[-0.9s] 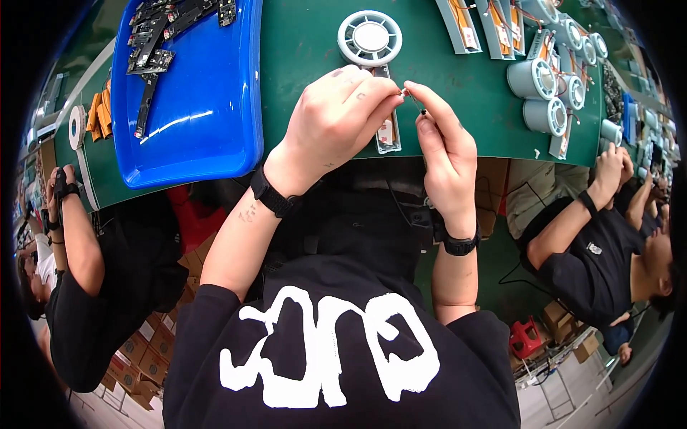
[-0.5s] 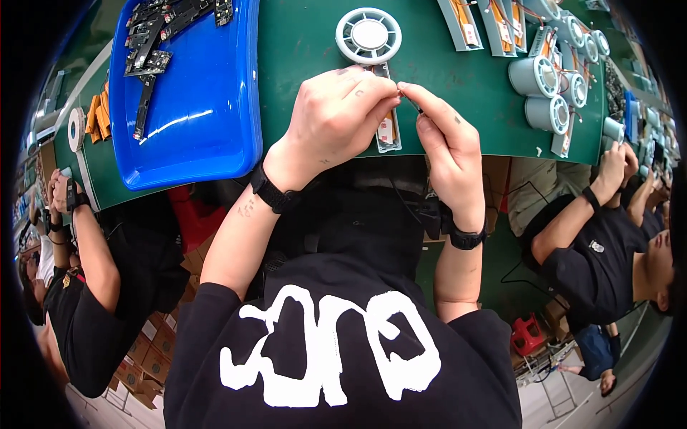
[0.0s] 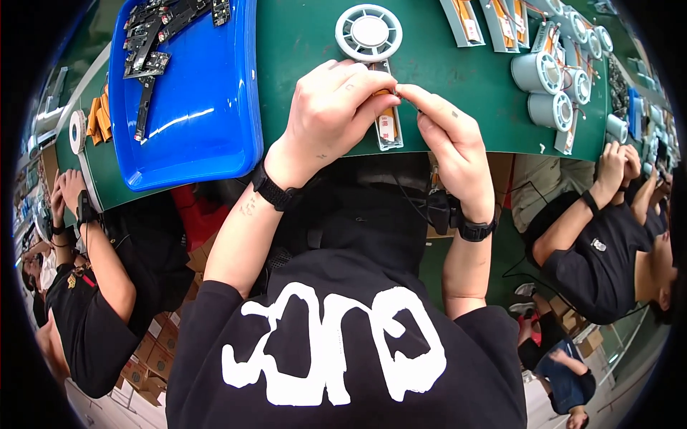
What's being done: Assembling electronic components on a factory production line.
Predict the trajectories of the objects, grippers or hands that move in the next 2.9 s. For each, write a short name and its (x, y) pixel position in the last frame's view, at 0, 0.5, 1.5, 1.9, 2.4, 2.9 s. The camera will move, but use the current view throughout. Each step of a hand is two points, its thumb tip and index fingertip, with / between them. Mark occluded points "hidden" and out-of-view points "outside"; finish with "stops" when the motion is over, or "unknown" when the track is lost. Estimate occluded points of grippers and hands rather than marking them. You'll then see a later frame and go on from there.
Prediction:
narrow black circuit board: (412, 94) (409, 84) (409, 93) (403, 80) (381, 85) (390, 89)
left hand: (389, 96)/(392, 81) (373, 81)/(368, 63) (374, 72)/(376, 63) (367, 83)/(375, 67) (351, 105)/(364, 73) (361, 111)/(382, 76)
right hand: (418, 119)/(399, 86) (417, 95)/(401, 64) (415, 102)/(406, 73) (405, 92)/(399, 61) (374, 95)/(394, 63) (381, 95)/(399, 67)

